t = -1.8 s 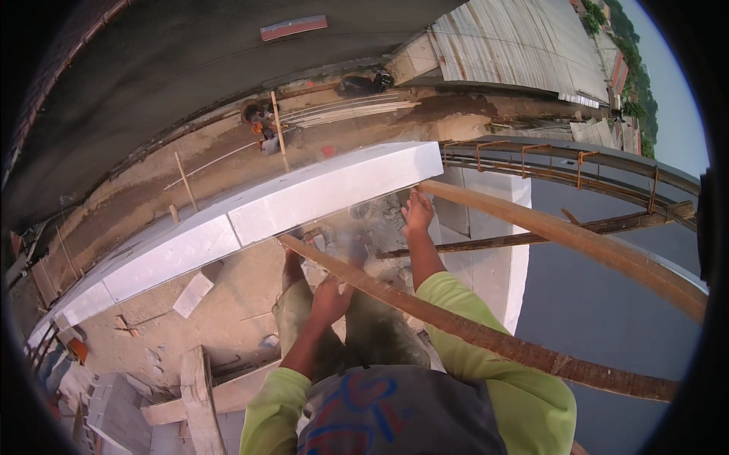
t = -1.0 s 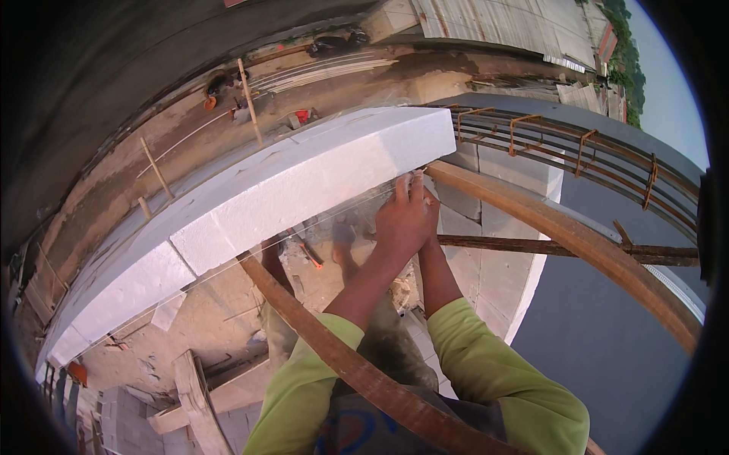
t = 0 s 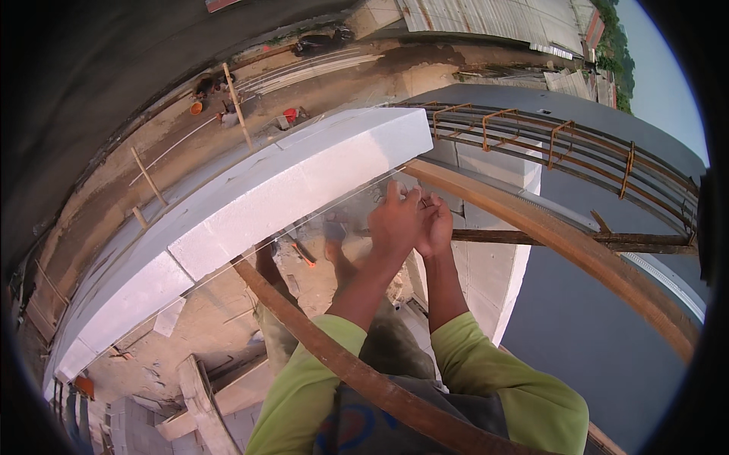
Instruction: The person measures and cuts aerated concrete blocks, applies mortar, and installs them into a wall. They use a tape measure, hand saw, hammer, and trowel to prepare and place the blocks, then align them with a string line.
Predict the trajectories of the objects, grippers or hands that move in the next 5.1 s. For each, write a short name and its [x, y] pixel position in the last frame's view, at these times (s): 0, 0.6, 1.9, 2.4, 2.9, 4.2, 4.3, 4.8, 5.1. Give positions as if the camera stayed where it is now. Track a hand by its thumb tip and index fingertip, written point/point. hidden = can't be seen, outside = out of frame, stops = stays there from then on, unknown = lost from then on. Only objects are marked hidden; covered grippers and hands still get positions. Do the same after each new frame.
white string line: [273, 237] [285, 231] [303, 292] [351, 247] hidden [264, 218] [262, 206] [329, 164] [334, 198]
left hand: [416, 202]/[416, 195] [398, 178]/[397, 177] [485, 190]/[478, 186] [486, 174]/[475, 168] [455, 151]/[445, 134] [379, 215]/[375, 210] [380, 212]/[380, 206] [396, 208]/[396, 195] [401, 214]/[402, 204]
right hand: [428, 194]/[420, 192] [458, 167]/[455, 166] [487, 206]/[490, 183] [491, 178]/[483, 158] [475, 145]/[463, 129] [345, 175]/[348, 169] [337, 165]/[338, 157] [351, 168]/[348, 163] [403, 219]/[400, 208]

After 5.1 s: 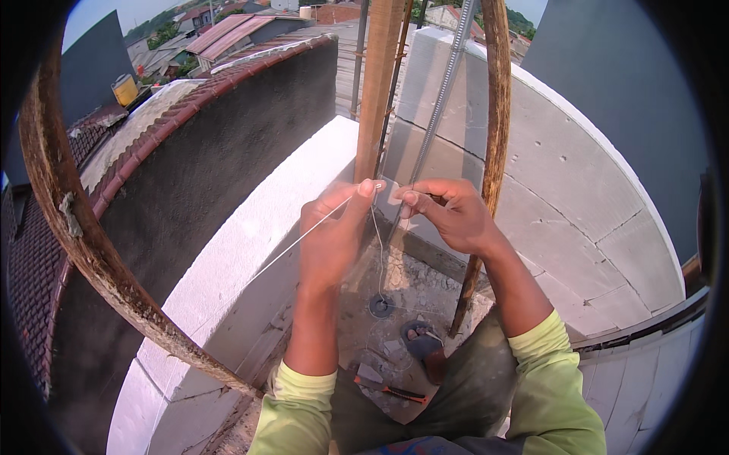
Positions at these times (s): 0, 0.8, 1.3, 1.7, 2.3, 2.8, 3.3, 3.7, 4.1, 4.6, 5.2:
white string line: [298, 240] [292, 255] [293, 252] [290, 259] [309, 204] [302, 192] [295, 203] [283, 188] [181, 238] [144, 222] [157, 208]
left hand: [371, 182]/[378, 185] [377, 191]/[390, 193] [377, 189]/[388, 191] [380, 194]/[390, 196] [376, 156]/[382, 163] [371, 144]/[371, 154] [358, 146]/[353, 153] [326, 115]/[324, 124] [309, 72]/[305, 71] [291, 60]/[291, 52] [344, 53]/[341, 51]
right hand: [402, 204]/[395, 203] [388, 209]/[389, 203] [389, 208]/[391, 202] [389, 208]/[390, 204] [387, 161]/[377, 146] [374, 180]/[374, 157] [365, 168]/[360, 123] [335, 143]/[345, 102] [401, 60]/[389, 52] [330, 44]/[318, 26] [365, 59]/[353, 67]

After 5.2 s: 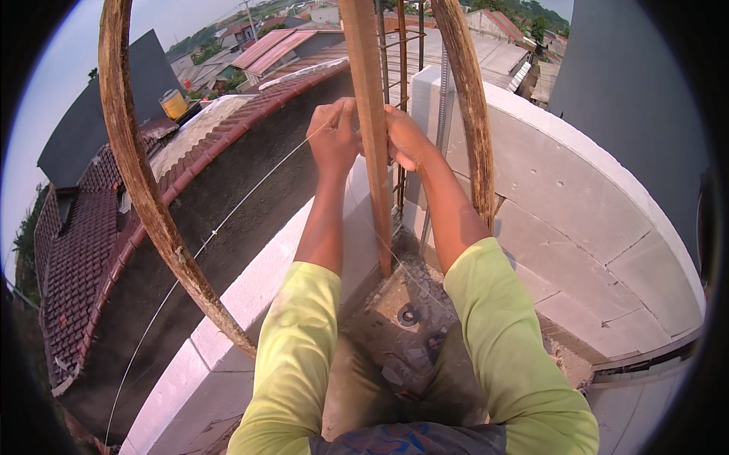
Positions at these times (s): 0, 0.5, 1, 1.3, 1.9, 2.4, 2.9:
white string line: [214, 232] [221, 241] [216, 242] [226, 247] [238, 246] [249, 230] [264, 234]
left hand: [351, 105]/[350, 102] [352, 114]/[353, 110] [343, 114]/[349, 113] [359, 116]/[366, 115] [364, 117]/[378, 123] [370, 106]/[386, 117] [390, 133]/[383, 109]
right hand: [370, 107]/[364, 112] [378, 94]/[371, 93] [383, 98]/[370, 106] [397, 106]/[381, 112] [416, 103]/[401, 111] [420, 93]/[409, 103] [418, 122]/[404, 124]

